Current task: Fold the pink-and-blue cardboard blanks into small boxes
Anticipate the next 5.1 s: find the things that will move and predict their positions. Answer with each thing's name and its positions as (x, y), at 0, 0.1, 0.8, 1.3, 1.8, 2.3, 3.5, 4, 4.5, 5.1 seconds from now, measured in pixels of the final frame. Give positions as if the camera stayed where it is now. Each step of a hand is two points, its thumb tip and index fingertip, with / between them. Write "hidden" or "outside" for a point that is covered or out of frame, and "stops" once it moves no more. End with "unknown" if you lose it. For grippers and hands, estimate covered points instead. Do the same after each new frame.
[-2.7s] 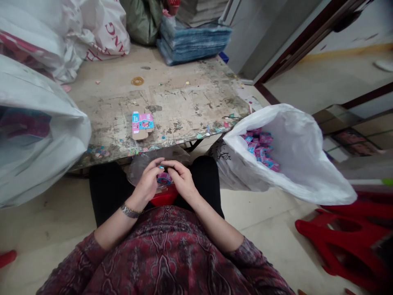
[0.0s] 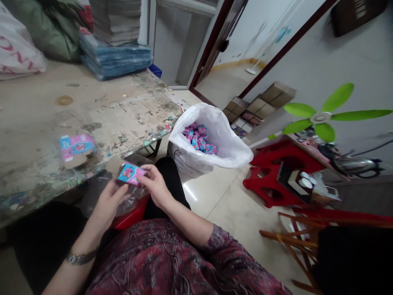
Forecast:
pink-and-blue cardboard box: (131, 174) (125, 178) (126, 185) (124, 191) (124, 196) (123, 196) (123, 195) (121, 196) (139, 170) hidden
left hand: (128, 183)/(124, 175) (127, 181)/(124, 176) (117, 178)/(126, 175) (122, 188)/(124, 178) (123, 191)/(125, 177) (127, 193)/(128, 181) (124, 189)/(126, 179) (119, 186)/(125, 182) (118, 184)/(122, 180) (129, 190)/(128, 187)
right hand: (135, 178)/(140, 170) (130, 183)/(134, 176) (131, 184)/(130, 175) (129, 185)/(129, 183) (128, 189)/(119, 188) (124, 189)/(118, 189) (126, 192)/(116, 189) (126, 191)/(119, 189) (145, 172)/(137, 166) (167, 160)/(159, 155)

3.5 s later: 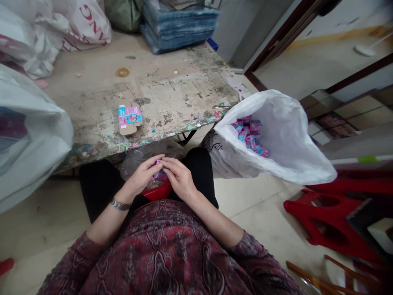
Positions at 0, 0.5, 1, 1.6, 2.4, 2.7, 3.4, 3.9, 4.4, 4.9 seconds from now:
pink-and-blue cardboard box: (160, 170) (159, 171) (181, 151) hidden hidden hidden hidden hidden hidden hidden
pink-and-blue cardboard box: (130, 118) (130, 118) (130, 118) (130, 118) (130, 118) (127, 117) (127, 118) (134, 138) (144, 147) (149, 150)
left hand: (162, 165)/(164, 156) (159, 161)/(163, 159) (158, 159)/(159, 156) (165, 167)/(163, 165) (162, 168)/(162, 165) (159, 168)/(160, 164) (125, 143)/(135, 142) (134, 145)/(137, 140) (142, 153)/(148, 147) (145, 152)/(148, 141)
right hand: (164, 169)/(156, 163) (164, 167)/(159, 164) (187, 155)/(181, 147) (212, 149)/(204, 141) (127, 136)/(124, 113) (121, 134)/(125, 124) (126, 128)/(126, 131) (137, 148)/(131, 139) (148, 143)/(150, 143) (154, 146)/(155, 150)

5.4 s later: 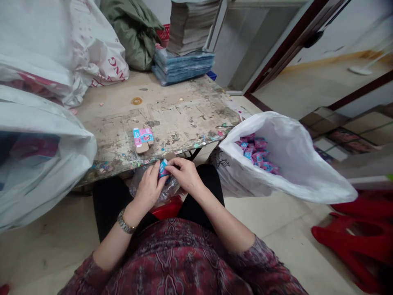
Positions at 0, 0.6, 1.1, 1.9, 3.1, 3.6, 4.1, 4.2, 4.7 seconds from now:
pink-and-blue cardboard box: (163, 168) (160, 170) (164, 172) (165, 173) (165, 180) (165, 182) (167, 182) (167, 183) (164, 184)
left hand: (164, 175)/(162, 161) (163, 168)/(163, 167) (162, 168)/(165, 168) (160, 166)/(165, 169) (159, 165)/(169, 166) (162, 172)/(167, 171) (167, 178)/(167, 171) (168, 179)/(168, 170) (164, 177)/(163, 169)
right hand: (167, 166)/(166, 170) (168, 167)/(169, 165) (167, 170)/(168, 173) (169, 172)/(166, 168) (170, 176)/(166, 163) (168, 178)/(163, 166) (169, 176)/(166, 167) (170, 179)/(166, 166) (167, 178)/(158, 177)

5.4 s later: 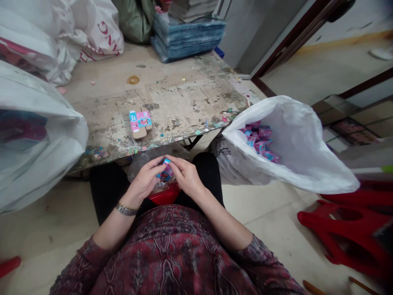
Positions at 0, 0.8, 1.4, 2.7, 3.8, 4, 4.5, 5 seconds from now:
pink-and-blue cardboard box: (166, 170) (165, 170) (173, 159) (167, 169) (167, 168) (167, 169) (165, 176) (167, 175)
left hand: (168, 165)/(170, 157) (167, 164)/(167, 156) (171, 166)/(159, 151) (163, 156)/(168, 157) (164, 169)/(165, 157) (165, 170)/(167, 156) (164, 168)/(167, 161) (171, 173)/(170, 160)
right hand: (169, 164)/(162, 156) (167, 166)/(161, 157) (181, 155)/(183, 143) (171, 163)/(169, 158) (169, 168)/(170, 157) (171, 169)/(166, 161) (168, 167)/(160, 168) (169, 166)/(165, 163)

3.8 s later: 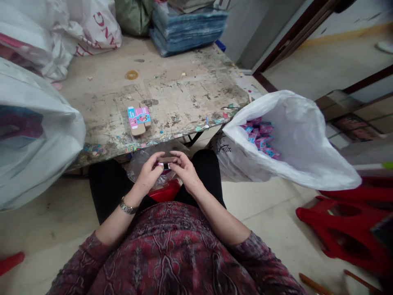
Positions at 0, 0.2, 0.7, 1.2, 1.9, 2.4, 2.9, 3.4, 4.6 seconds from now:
pink-and-blue cardboard box: (166, 166) (167, 167) (164, 173) (167, 172) (164, 172) (168, 167) (165, 169) (210, 143) hidden
left hand: (163, 166)/(165, 154) (165, 167)/(166, 153) (163, 165)/(166, 158) (170, 170)/(170, 158) (168, 169)/(167, 156) (169, 164)/(169, 154) (167, 160)/(167, 157) (162, 155)/(164, 156) (168, 165)/(166, 162)
right hand: (169, 165)/(169, 154) (170, 166)/(166, 158) (167, 164)/(159, 165) (169, 163)/(164, 160) (167, 167)/(160, 163) (171, 165)/(165, 156) (168, 166)/(164, 158) (221, 144)/(216, 143) (164, 135)/(157, 129)

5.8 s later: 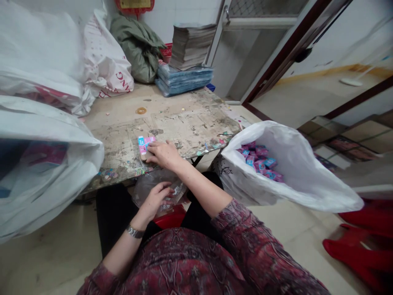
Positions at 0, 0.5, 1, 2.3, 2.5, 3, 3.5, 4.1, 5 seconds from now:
pink-and-blue cardboard box: (147, 146) (147, 146) (147, 146) (146, 145) (146, 144) (152, 160) (165, 170) (166, 181) (170, 183)
left hand: (173, 188)/(173, 184) (174, 188)/(173, 185) (173, 187)/(172, 185) (147, 166)/(147, 164) (146, 164)/(146, 161) (147, 163)/(154, 164) (166, 174)/(167, 173) (168, 179)/(170, 181) (166, 180)/(169, 175)
right hand: (146, 159)/(147, 154) (141, 164)/(143, 143) (140, 161)/(143, 150) (140, 155)/(144, 156) (144, 149)/(146, 151) (155, 169)/(150, 168) (168, 185)/(161, 181) (173, 178)/(172, 176) (174, 180)/(175, 181)

